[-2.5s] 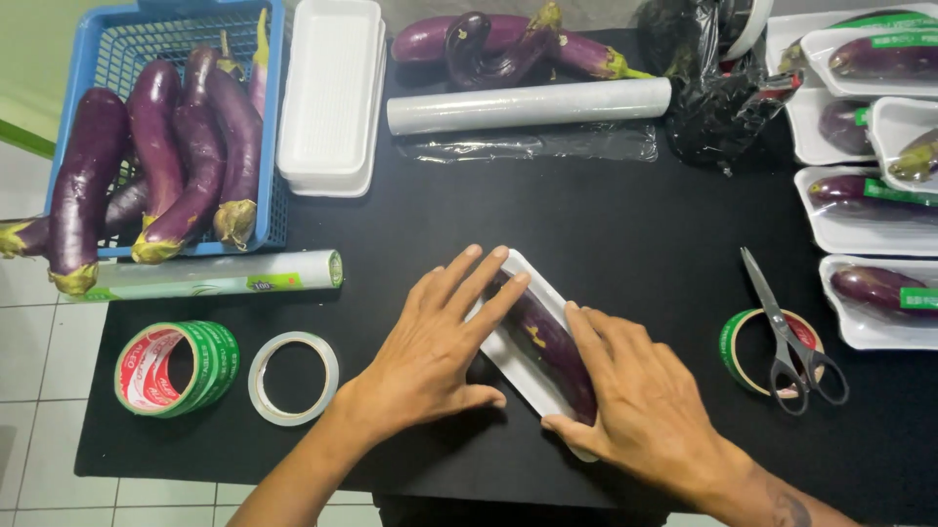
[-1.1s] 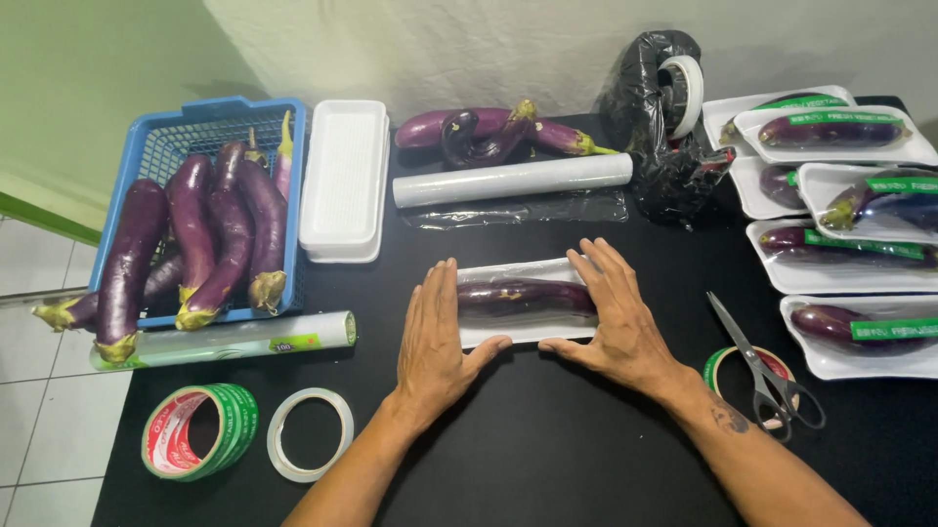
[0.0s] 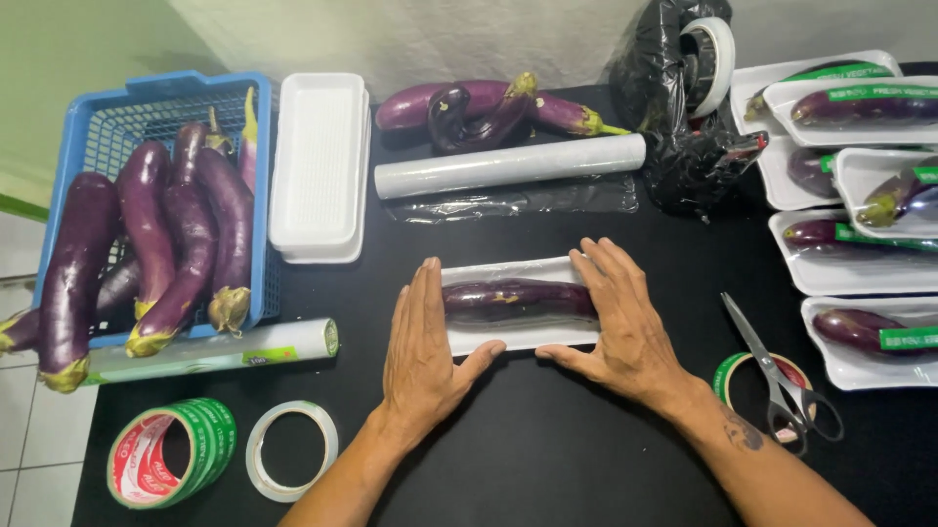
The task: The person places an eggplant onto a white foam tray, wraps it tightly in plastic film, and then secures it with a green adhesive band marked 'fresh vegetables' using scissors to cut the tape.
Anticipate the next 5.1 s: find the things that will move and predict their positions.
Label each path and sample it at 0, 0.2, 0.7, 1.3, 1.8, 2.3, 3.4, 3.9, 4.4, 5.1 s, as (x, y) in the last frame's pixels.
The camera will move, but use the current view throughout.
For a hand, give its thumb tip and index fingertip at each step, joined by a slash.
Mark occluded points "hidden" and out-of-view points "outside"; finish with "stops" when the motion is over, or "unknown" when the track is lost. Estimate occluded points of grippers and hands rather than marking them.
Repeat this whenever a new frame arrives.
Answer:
wrapped white foam tray with eggplant: (519, 305) (524, 307) (536, 344) (542, 343) (546, 334) stops
green printed tape roll: (762, 394) (762, 394) (762, 394) (762, 394) (762, 394) (708, 418) (585, 299) (598, 294) (573, 285) (549, 255)
black-handled scissors: (774, 375) (774, 375) (774, 375) (774, 375) (750, 337) (784, 381) (864, 515) stops
left hand: (506, 346)/(436, 264) (505, 348)/(434, 265) (484, 350)/(447, 288) (483, 388)/(479, 348) (640, 459)/(657, 449) (682, 460)/(688, 462) (539, 347)/(585, 294) (566, 355)/(597, 305) (557, 334)/(598, 295) (592, 332)/(546, 173)
right hand: (535, 352)/(569, 253) (534, 355)/(573, 254) (561, 334)/(582, 267) (565, 330)/(578, 283) (757, 344)/(780, 325) (769, 367)/(783, 379) (653, 307)/(596, 262) (655, 295)/(616, 254) (620, 312)/(613, 228) (570, 332)/(542, 312)

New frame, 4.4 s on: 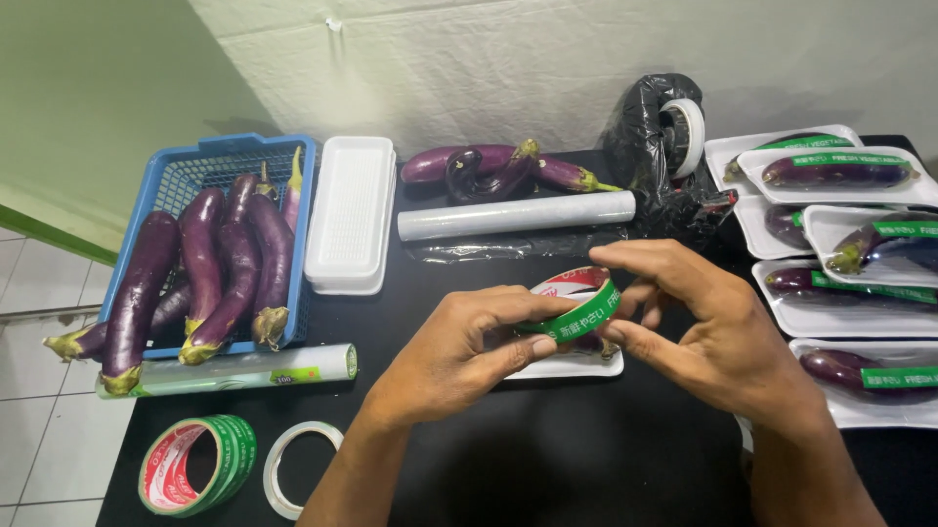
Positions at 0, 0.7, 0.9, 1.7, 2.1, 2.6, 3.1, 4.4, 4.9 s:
green printed tape roll: (569, 307) (548, 281) (544, 284) (548, 293) (551, 293) (547, 293) (543, 293) (542, 305) (561, 309)
left hand: (552, 341)/(586, 309) (580, 337)/(542, 210) (576, 332)/(542, 219) (569, 336)/(547, 226) (574, 336)/(549, 227) (567, 335)/(541, 225) (565, 333)/(541, 227) (568, 349)/(547, 238) (592, 356)/(566, 245)
right hand: (607, 328)/(598, 256) (564, 342)/(541, 328) (584, 338)/(575, 296) (579, 325)/(590, 314) (582, 330)/(604, 300) (580, 324)/(592, 314) (572, 325)/(582, 299) (587, 315)/(593, 316) (616, 318)/(623, 328)

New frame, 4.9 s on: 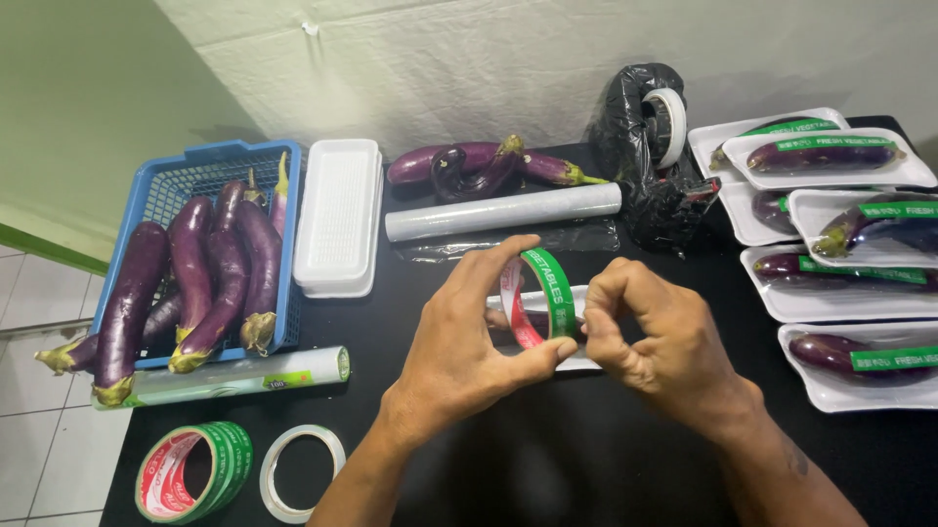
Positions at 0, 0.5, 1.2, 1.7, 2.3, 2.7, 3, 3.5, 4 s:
green printed tape roll: (536, 303) (533, 282) (525, 285) (524, 286) (523, 289) (525, 292) (542, 315) (564, 331) (576, 339)
left hand: (569, 349)/(541, 239) (555, 333)/(518, 218) (537, 332)/(514, 218) (537, 331)/(514, 220) (538, 337)/(517, 223) (542, 339)/(519, 229) (574, 372)/(555, 254) (594, 395)/(587, 265) (604, 402)/(591, 277)
right hand: (594, 310)/(600, 319) (569, 314)/(586, 271) (565, 311)/(566, 313) (561, 313)/(565, 312) (566, 310)/(566, 291) (573, 296)/(578, 299) (589, 308)/(589, 311) (618, 300)/(624, 306) (647, 309)/(644, 321)

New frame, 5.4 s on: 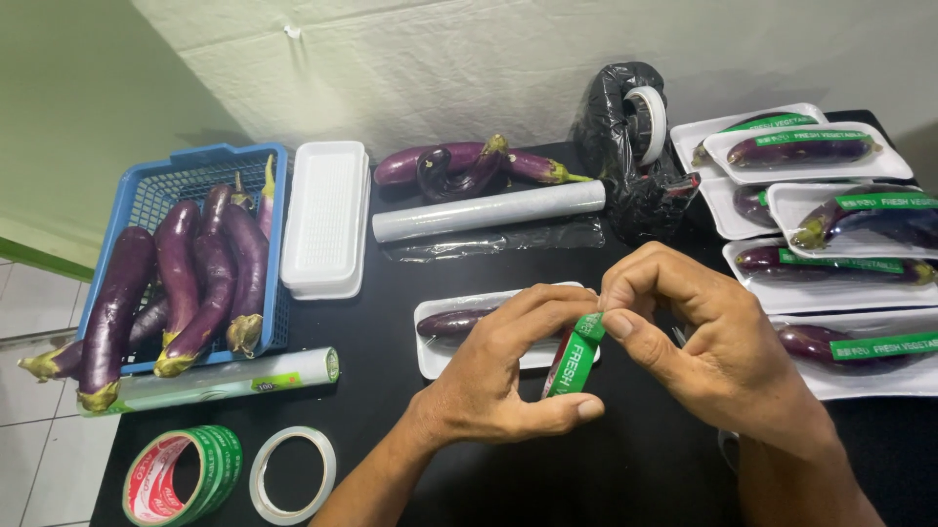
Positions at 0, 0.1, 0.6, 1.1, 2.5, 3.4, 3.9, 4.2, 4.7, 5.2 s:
green printed tape roll: (572, 360) (574, 363) (601, 384) (610, 371) (632, 424) (603, 395) (506, 352) (510, 362) (515, 355) (577, 387)
black-handled scissors: (725, 442) (725, 442) (725, 442) (725, 442) (725, 442) (725, 442) hidden hidden hidden (728, 410)
left hand: (598, 409)/(607, 311) (597, 418)/(607, 310) (627, 450)/(630, 327) (635, 438)/(630, 313) (656, 477)/(679, 343) (654, 434)/(622, 302) (550, 389)/(504, 234) (542, 378)/(503, 229) (546, 384)/(519, 237) (605, 433)/(609, 286)
right hand: (608, 319)/(614, 325) (615, 307)/(620, 316) (684, 286)/(684, 283) (674, 316)/(707, 303) (697, 338)/(719, 337) (607, 292)/(608, 293) (548, 400)/(555, 402) (544, 400)/(564, 410) (551, 401)/(537, 394) (732, 450)/(752, 410)

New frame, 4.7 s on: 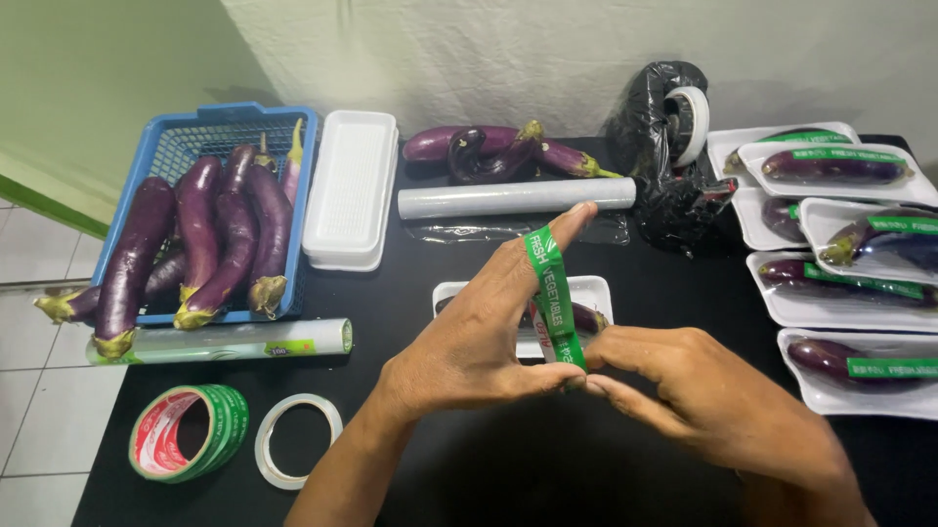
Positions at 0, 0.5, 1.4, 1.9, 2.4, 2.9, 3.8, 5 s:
green printed tape roll: (557, 341) (607, 381) (602, 401) (601, 401) (598, 402) (597, 409) stops
black-handled scissors: hidden (742, 418) (743, 420) (721, 442) (726, 439) (691, 416) (696, 415) (772, 410)
left hand: (592, 372)/(581, 220) (638, 427)/(658, 280) (630, 447)/(642, 322) (626, 442)/(648, 319) (613, 445)/(651, 322) (612, 446)/(649, 328) (610, 445)/(650, 329) (621, 443)/(651, 324)
right hand: (587, 391)/(570, 383) (743, 457)/(766, 419) (756, 477)/(770, 428) (762, 493)/(744, 424) (764, 504)/(720, 421) (737, 459)/(685, 407) (742, 449)/(695, 408) (799, 474)/(823, 404)

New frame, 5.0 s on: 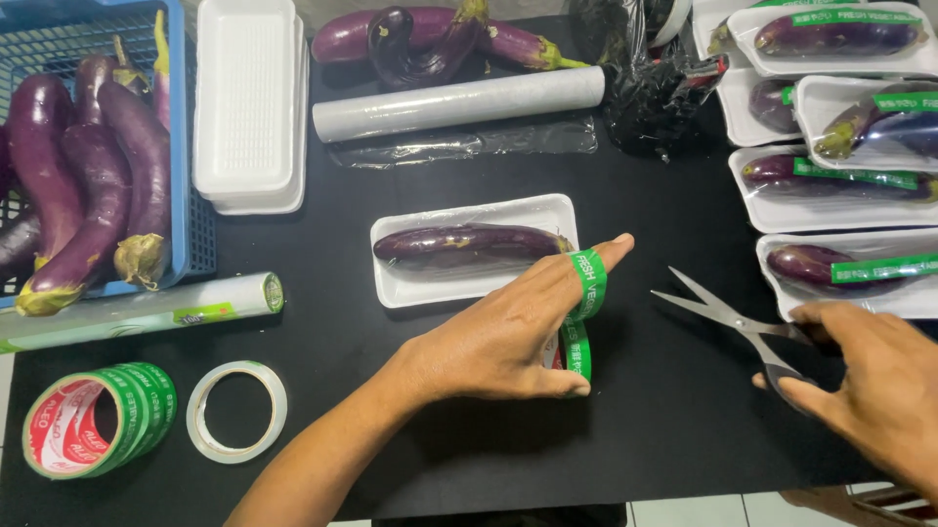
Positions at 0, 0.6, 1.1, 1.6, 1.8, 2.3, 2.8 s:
green printed tape roll: (569, 350) (590, 345) (666, 337) (673, 359) stops
black-handled scissors: (747, 326) (796, 383) (796, 383) (796, 383) (796, 383) hidden hidden
cut strip of green tape: (589, 283) (577, 269) (529, 261) (489, 242) (512, 225) (592, 207) (628, 219)
left hand: (586, 388)/(620, 253) (613, 368)/(609, 224) (563, 390)/(551, 165) (479, 316)/(495, 141) (592, 303)/(540, 190) (594, 316)/(614, 273) (581, 305)/(615, 282)
right hand: (769, 385)/(798, 313) (599, 391)/(588, 377) (603, 324)/(594, 263) (540, 268)/(555, 303) (544, 213)/(558, 256) (638, 177)/(644, 222) (707, 201)/(689, 248)

